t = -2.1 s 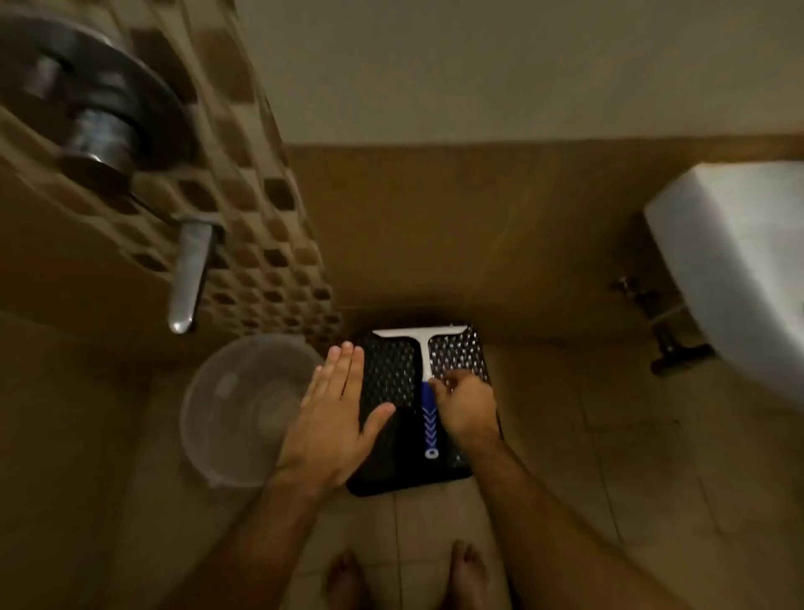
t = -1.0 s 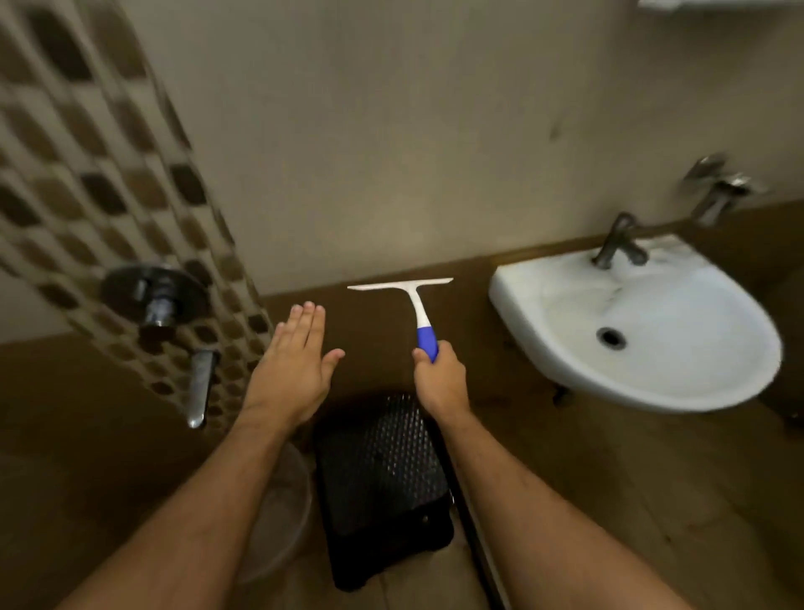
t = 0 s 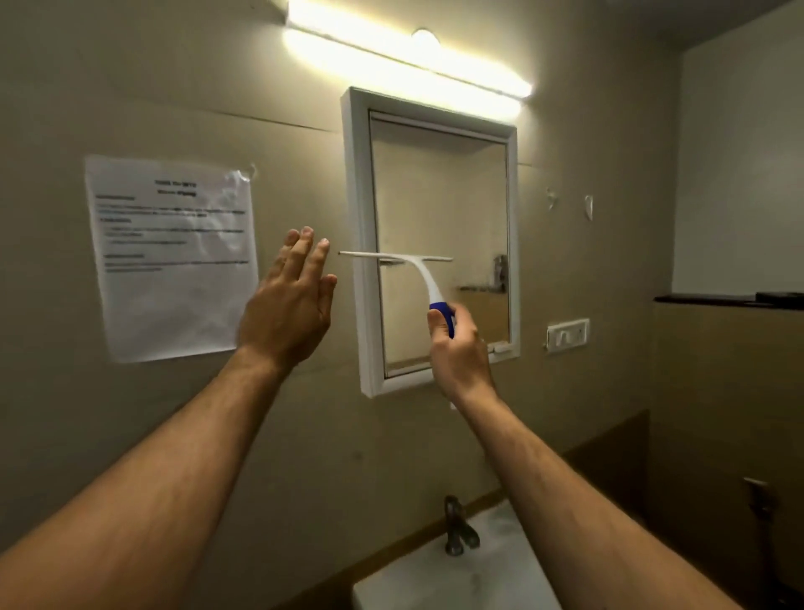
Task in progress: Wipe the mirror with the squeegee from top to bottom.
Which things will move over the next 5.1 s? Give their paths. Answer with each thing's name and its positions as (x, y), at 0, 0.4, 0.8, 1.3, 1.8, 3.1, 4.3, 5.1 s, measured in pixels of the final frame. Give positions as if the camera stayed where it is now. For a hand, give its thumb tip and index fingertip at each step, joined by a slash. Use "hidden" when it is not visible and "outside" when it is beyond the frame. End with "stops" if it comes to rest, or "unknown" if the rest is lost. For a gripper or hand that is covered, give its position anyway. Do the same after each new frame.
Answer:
white squeegee with blue handle: (436, 296) (446, 235) (445, 203) (441, 204) (443, 188) (448, 235) (442, 189) (445, 207)
left hand: (330, 273)/(322, 239) (360, 217)/(354, 182) (375, 181)/(352, 146) (369, 184)/(350, 151) (367, 189)/(349, 157) (368, 196)/(350, 166) (368, 196)/(351, 166) (368, 207)/(354, 179)
right hand: (437, 305)/(436, 306) (443, 243)/(444, 238) (446, 207)/(436, 211) (441, 208)/(431, 207) (446, 191)/(435, 190) (449, 237)/(437, 234) (444, 190)/(434, 188) (445, 210)/(435, 207)

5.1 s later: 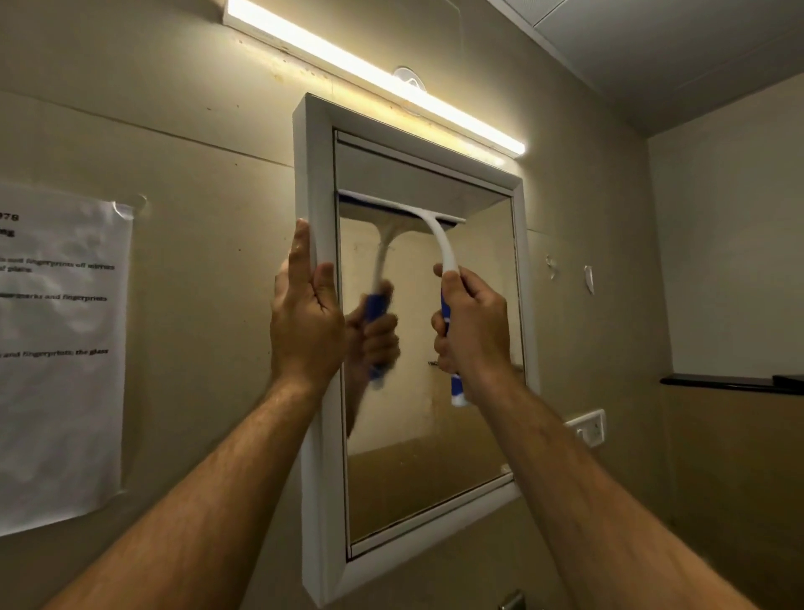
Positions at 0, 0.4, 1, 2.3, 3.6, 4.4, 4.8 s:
white squeegee with blue handle: (450, 267) (457, 306) (458, 314) (457, 352) (464, 425) (463, 445) (464, 464)
left hand: (326, 263)/(305, 219) (324, 269)/(300, 225) (322, 271)/(300, 228) (321, 290)/(297, 258) (323, 292)/(297, 258) (323, 293)/(298, 259) (321, 327)/(298, 292)
right hand: (451, 270)/(433, 267) (460, 308)/(439, 304) (471, 319)/(442, 321) (472, 364)/(446, 359) (476, 437)/(440, 449) (470, 462)/(446, 486) (473, 484)/(446, 505)

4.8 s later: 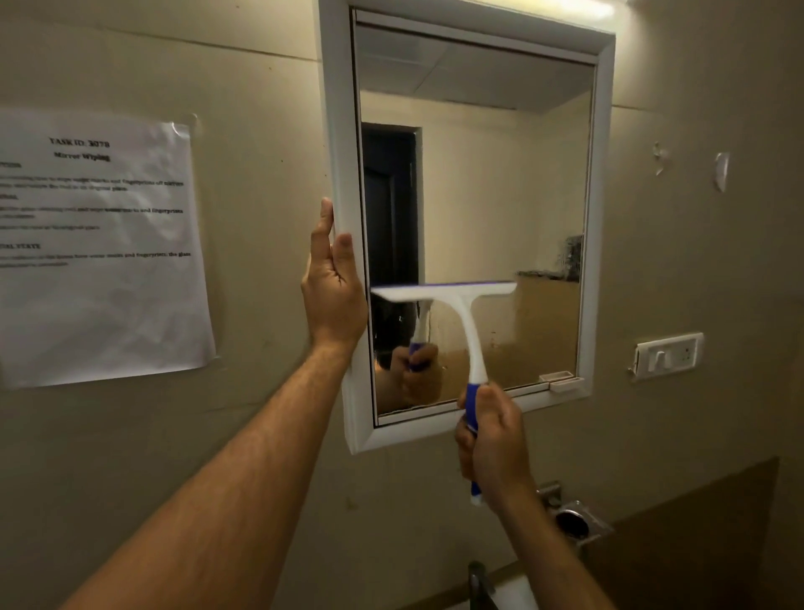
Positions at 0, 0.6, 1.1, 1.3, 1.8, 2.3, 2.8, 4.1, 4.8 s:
white squeegee with blue handle: (477, 367) (480, 360) (478, 285) (476, 349) (472, 292) (473, 306) (479, 315) (480, 381) (485, 449)
left hand: (342, 235)/(324, 201) (344, 235)/(324, 201) (340, 235)/(319, 201) (342, 235)/(321, 200) (344, 235)/(322, 199) (342, 235)/(321, 200) (344, 235)/(326, 202) (341, 288)/(331, 260) (342, 288)/(333, 261)
right hand: (482, 385)/(456, 399) (488, 376)/(462, 393) (484, 298)/(459, 317) (484, 362)/(457, 380) (481, 302)/(453, 326) (482, 317)/(454, 342) (488, 324)/(459, 355) (489, 386)/(460, 417) (493, 453)/(469, 487)

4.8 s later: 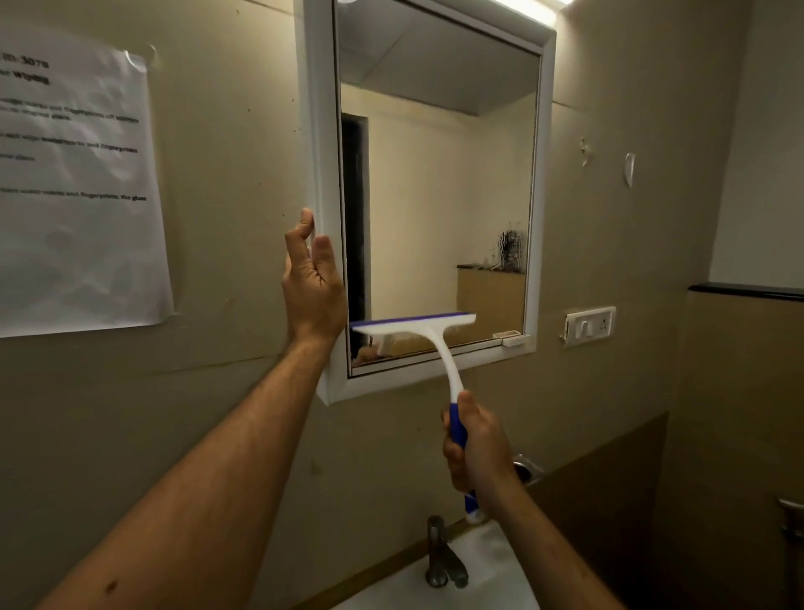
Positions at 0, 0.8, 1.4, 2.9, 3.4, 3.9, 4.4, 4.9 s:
white squeegee with blue handle: (455, 387) (460, 372) (470, 353) (459, 263) (456, 146) (486, 117) (522, 109) (534, 96)
left hand: (320, 236)/(309, 212) (320, 233)/(310, 216) (328, 177)/(305, 161) (317, 54)/(297, 27) (321, 57)/(299, 26) stops
right hand: (462, 389)/(441, 423) (469, 375)/(447, 407) (479, 355)/(455, 388) (470, 261)/(440, 296) (460, 167)/(445, 193) (496, 138)/(477, 131) (534, 132)/(508, 128) (541, 125)/(517, 122)

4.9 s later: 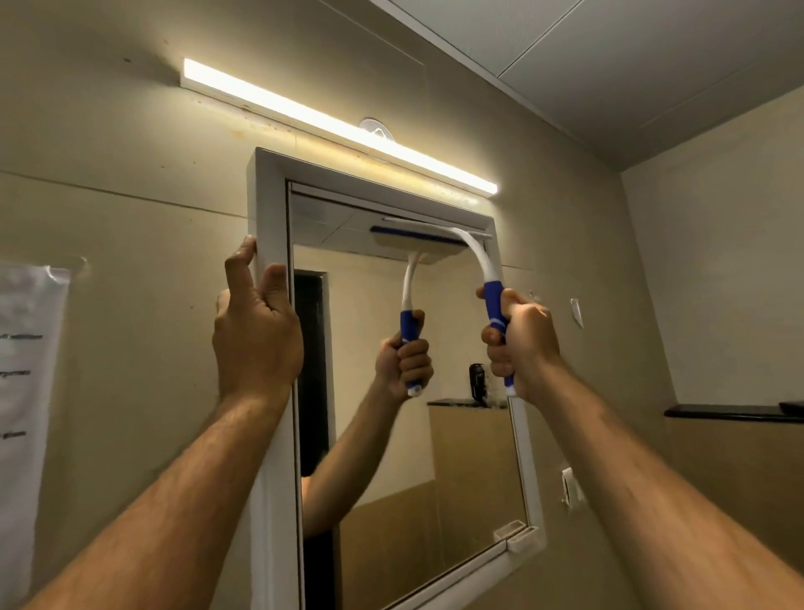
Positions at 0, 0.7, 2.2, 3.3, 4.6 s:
white squeegee with blue handle: (491, 277) (494, 301) (463, 286) (427, 342) (403, 276)
left hand: (277, 264)/(249, 234) (278, 265)/(250, 235) (276, 266)/(248, 234) (259, 263)/(246, 235) (263, 266)/(243, 235)
right hand: (504, 302)/(479, 299) (507, 324)/(480, 321) (474, 308)/(446, 309) (440, 358)/(409, 355) (416, 296)/(392, 295)

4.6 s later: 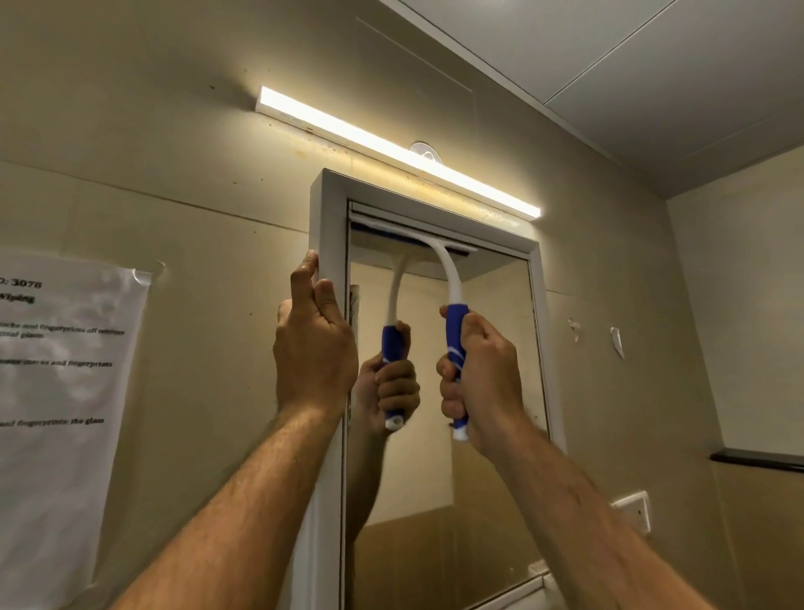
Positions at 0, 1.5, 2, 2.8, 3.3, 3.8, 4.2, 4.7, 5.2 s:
white squeegee with blue handle: (455, 297) (465, 424) (469, 425) (475, 454) (475, 488) (469, 465) (473, 432) (473, 486) (479, 564)
left hand: (324, 280)/(307, 250) (314, 293)/(308, 264) (303, 302)/(308, 276) (294, 310)/(303, 301) (286, 324)/(313, 361) (288, 321)/(315, 366) (300, 314)/(323, 357) (296, 322)/(317, 366) (311, 322)/(325, 354)
right hand: (467, 317)/(442, 315) (482, 444)/(446, 442) (485, 445)/(448, 441) (492, 475)/(458, 469) (490, 511)/(454, 503) (487, 488)/(448, 487) (492, 441)/(450, 483) (494, 500)/(451, 541) (502, 582)/outside

